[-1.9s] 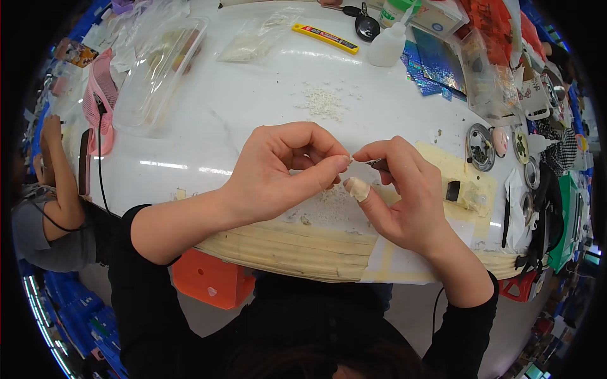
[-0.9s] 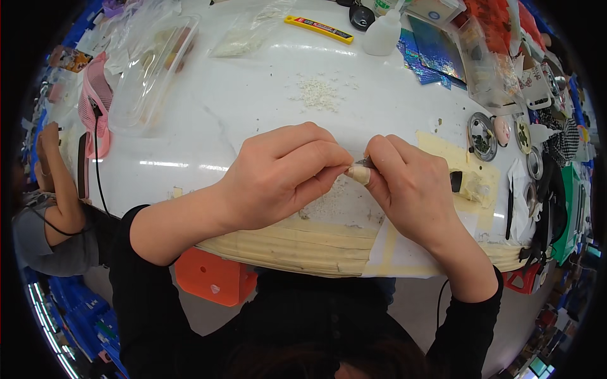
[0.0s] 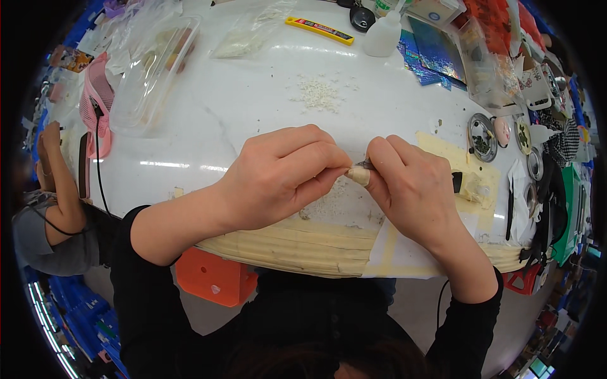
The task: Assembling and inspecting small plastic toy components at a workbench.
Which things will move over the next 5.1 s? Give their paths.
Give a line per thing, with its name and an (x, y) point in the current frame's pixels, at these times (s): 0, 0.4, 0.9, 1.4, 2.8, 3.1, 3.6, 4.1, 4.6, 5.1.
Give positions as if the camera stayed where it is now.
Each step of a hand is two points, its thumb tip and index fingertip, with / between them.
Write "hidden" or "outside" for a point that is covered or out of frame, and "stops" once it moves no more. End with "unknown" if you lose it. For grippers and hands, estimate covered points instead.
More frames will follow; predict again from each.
silver and black craft knife: (366, 165) (374, 169) (400, 165) (390, 167) (391, 164) (389, 163) (388, 164) (402, 164) (393, 174) (382, 178)
left hand: (328, 168)/(342, 162) (338, 176)/(347, 166) (327, 117)/(321, 114) (322, 115)/(321, 118) (318, 148)/(314, 143) (327, 186)/(326, 178) (331, 171)/(323, 165) (345, 154)/(353, 154) (341, 161)/(351, 122) (342, 172)/(349, 131)
right hand: (360, 171)/(380, 167) (369, 174)/(383, 172) (379, 170)/(402, 173) (369, 172)/(395, 171) (370, 172)/(397, 170) (367, 171)/(394, 169) (366, 174)/(391, 170) (377, 173)/(383, 161) (378, 176)/(363, 157) (368, 179)/(366, 168)

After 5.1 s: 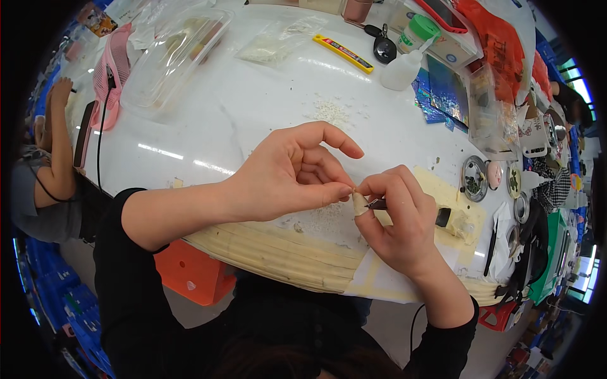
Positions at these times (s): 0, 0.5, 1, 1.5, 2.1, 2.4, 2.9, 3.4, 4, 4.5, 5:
silver and black craft knife: (377, 204) (382, 197) (370, 194) (364, 196) (367, 195) (367, 194) (397, 212) (389, 233) (388, 221) stops
tiny white plastic part: (354, 189) (356, 192) (356, 191) (352, 195) (348, 189) (349, 189) (350, 199) (355, 207) (357, 201) (357, 189) (356, 191)
left hand: (342, 193)/(354, 155) (340, 198)/(344, 194) (332, 196)/(345, 192) (332, 192)/(344, 191) (340, 190)/(337, 192) (340, 190)/(337, 192) (344, 199)/(343, 201) (347, 203)/(352, 204) (347, 197)/(346, 200) (347, 188)/(346, 193) (345, 189)/(345, 194)
right hand: (364, 202)/(365, 192) (359, 203)/(369, 191) (357, 200)/(372, 197) (357, 202)/(371, 199) (357, 199)/(375, 197) (355, 198)/(375, 198) (376, 210)/(355, 192) (361, 209)/(359, 198) (360, 205)/(363, 194) (367, 203)/(362, 186) (371, 199)/(362, 183)

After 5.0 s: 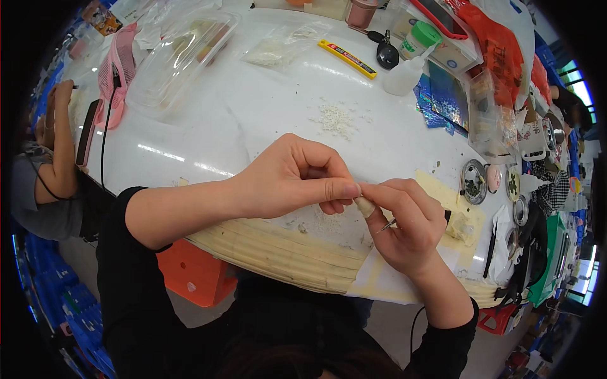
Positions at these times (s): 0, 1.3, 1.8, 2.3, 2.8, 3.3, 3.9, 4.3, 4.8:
silver and black craft knife: (392, 223) (369, 195) (368, 197) (368, 199) (369, 199) (365, 201) (386, 191) (383, 191) (379, 195)
tiny white plastic part: (360, 192) (357, 193) (358, 195) (358, 197) (358, 198) (356, 198) (336, 132) hidden hidden
left hand: (350, 190)/(350, 196) (339, 196)/(353, 190) (339, 194)/(353, 190) (339, 196)/(352, 193) (338, 197)/(351, 192) (338, 194)/(350, 191) (329, 140)/(323, 137) (322, 190)/(321, 183) (343, 191)/(339, 188)
right hand: (374, 201)/(366, 185) (355, 200)/(373, 195) (356, 203)/(371, 200) (357, 206)/(371, 203) (352, 206)/(373, 202) (353, 207)/(371, 204) (361, 196)/(388, 199) (359, 195)/(386, 198) (359, 205)/(373, 195)

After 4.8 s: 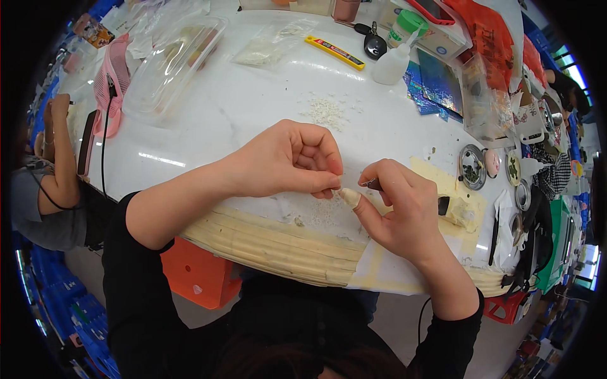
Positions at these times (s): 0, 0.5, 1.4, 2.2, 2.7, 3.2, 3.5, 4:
silver and black craft knife: (374, 184) (375, 210) (377, 192) (375, 174) (368, 180) (363, 182) stops
tiny white plastic part: (341, 177) (344, 195) (351, 180) (349, 171) (353, 177) (353, 181) stops
left hand: (337, 182)/(332, 180) (338, 191)/(336, 188) (340, 185)/(349, 182) (339, 177)/(341, 180) (340, 180)/(353, 178) stops
right hand: (354, 195)/(368, 185) (358, 205)/(351, 194) (372, 191)/(362, 176) (349, 192)/(364, 174) (348, 192)/(369, 184) (349, 191)/(365, 186) stops

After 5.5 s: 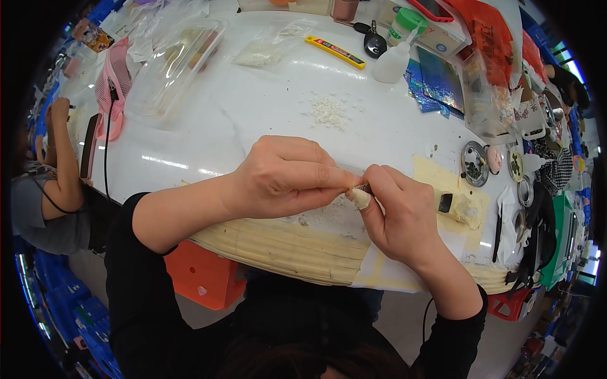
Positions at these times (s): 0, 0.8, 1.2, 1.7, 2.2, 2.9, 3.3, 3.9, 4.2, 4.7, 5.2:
silver and black craft knife: (365, 188) (379, 202) (389, 193) (384, 191) (379, 187) (378, 175) (366, 183) (364, 184) (361, 185) stops
tiny white plastic part: hidden hidden (354, 177) (351, 174) (351, 173) (349, 176) (344, 182) stops
left hand: (331, 187)/(355, 179) (342, 184)/(348, 183) (345, 177)/(347, 184) (339, 180)/(341, 175) (335, 178)/(341, 174) (337, 181)/(337, 179) (336, 187)/(330, 189) (325, 184)/(335, 182) (324, 185)/(334, 183) (329, 188)/(335, 186) (330, 184)/(328, 182)
right hand: (358, 195)/(365, 189) (374, 194)/(353, 167) (372, 188)/(364, 170) (364, 192)/(364, 172) (366, 186)/(362, 174) (357, 189)/(367, 175) (350, 194)/(371, 185) (353, 190)/(372, 186) (356, 191)/(372, 187) stops

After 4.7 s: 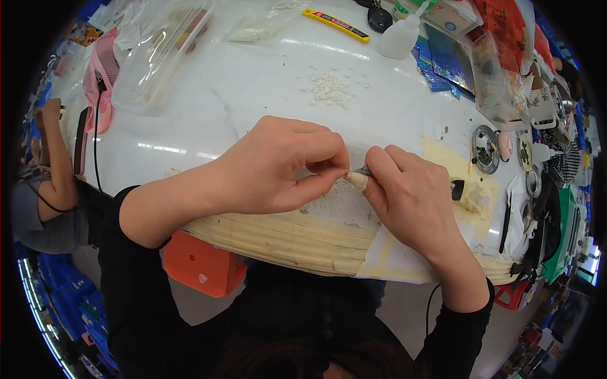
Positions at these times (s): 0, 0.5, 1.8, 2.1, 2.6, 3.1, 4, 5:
silver and black craft knife: (364, 171) (363, 170) hidden (420, 217) (388, 182) (410, 203) stops
white plastic shopping bag: (527, 24) (527, 24) (527, 24) (527, 24) (527, 24) (527, 24) (513, 24) (553, 59)
left hand: (331, 172)/(337, 170) (332, 168)/(330, 166) (296, 79)/(288, 79) (360, 264)/(398, 244) (348, 199)/(330, 184) (327, 144)/(357, 112) (299, 113)/(309, 71) (409, 65)/(437, 10)
right hand: (363, 178)/(378, 175) (363, 177)/(377, 172) (383, 195)/(393, 186) (340, 217)/(341, 213) (402, 231)/(424, 238) (525, 115)/(536, 80) (504, 32)/(506, 32) unknown

